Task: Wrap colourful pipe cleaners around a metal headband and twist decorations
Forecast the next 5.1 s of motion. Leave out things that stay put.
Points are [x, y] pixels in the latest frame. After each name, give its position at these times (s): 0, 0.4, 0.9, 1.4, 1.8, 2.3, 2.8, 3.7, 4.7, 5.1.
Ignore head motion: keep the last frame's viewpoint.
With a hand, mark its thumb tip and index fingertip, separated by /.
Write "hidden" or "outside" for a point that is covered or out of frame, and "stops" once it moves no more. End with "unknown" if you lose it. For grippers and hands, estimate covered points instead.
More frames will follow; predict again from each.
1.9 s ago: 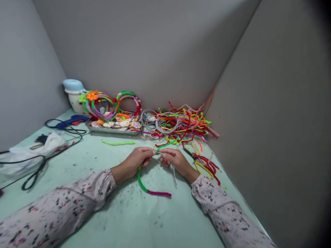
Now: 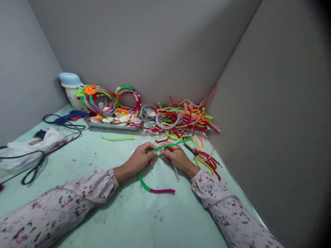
green pipe cleaner: [171, 145] [171, 147] [173, 148] [176, 148] [177, 152] [170, 170] [176, 170] [167, 178] [168, 173] [169, 168]

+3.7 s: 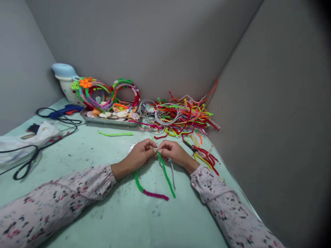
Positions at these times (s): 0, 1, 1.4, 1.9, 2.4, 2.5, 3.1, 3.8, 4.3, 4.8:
green pipe cleaner: [166, 174] [167, 169] [167, 165] [169, 165] [172, 165] [172, 165] [158, 148] [157, 145] [163, 139] [164, 131]
right hand: [158, 152]/[159, 152] [161, 147]/[161, 148] [159, 148]/[157, 145] [157, 148]/[156, 146] [160, 149]/[156, 148] [160, 149]/[156, 148] [162, 149]/[157, 149] [159, 147]/[158, 147] stops

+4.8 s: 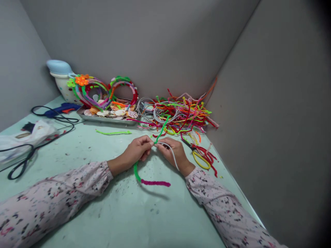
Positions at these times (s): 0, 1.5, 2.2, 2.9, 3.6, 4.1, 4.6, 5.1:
green pipe cleaner: [162, 130] [163, 129] [160, 129] [163, 159] [163, 161] [162, 159] [162, 164] [163, 163]

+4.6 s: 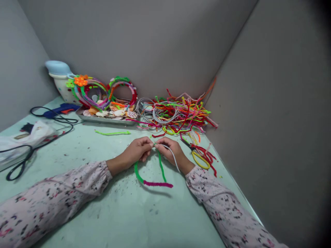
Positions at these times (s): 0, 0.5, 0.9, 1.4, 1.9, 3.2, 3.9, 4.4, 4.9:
green pipe cleaner: [161, 165] [163, 163] [164, 162] [166, 162] [155, 146] [155, 142] [162, 135] [163, 127] [164, 130]

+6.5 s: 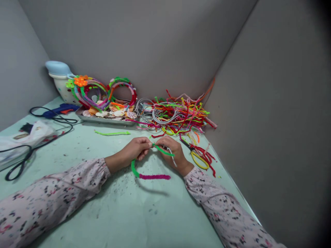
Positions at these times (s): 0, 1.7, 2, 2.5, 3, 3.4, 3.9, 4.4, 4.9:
partly wrapped metal headband: [133, 166] [146, 158] [146, 162] [144, 164] [141, 166] [141, 167] [141, 167] [138, 168] [135, 169]
green pipe cleaner: [163, 151] [165, 156] [166, 158] [165, 159] [165, 161] [166, 161] [167, 161] [155, 146] [156, 146]
left hand: [154, 145]/[151, 147] [172, 198]/[182, 200] [155, 141]/[155, 141] [155, 145]/[156, 147] [155, 144]/[151, 149] [155, 145]/[152, 150] [155, 146]/[157, 149] [155, 143]/[152, 148] [154, 144]/[152, 149]

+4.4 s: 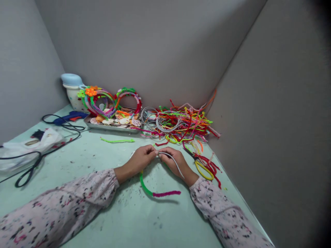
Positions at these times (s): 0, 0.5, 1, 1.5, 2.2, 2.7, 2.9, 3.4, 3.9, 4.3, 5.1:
partly wrapped metal headband: [141, 177] [139, 178] [138, 177] [137, 176] [139, 174] [143, 175] [143, 175] [144, 176] [139, 178] [137, 176] [135, 169]
green pipe cleaner: [159, 154] [159, 155] [159, 154] [159, 154] [158, 150] [165, 146] [165, 144] [164, 140] [162, 139] [161, 141] [160, 148]

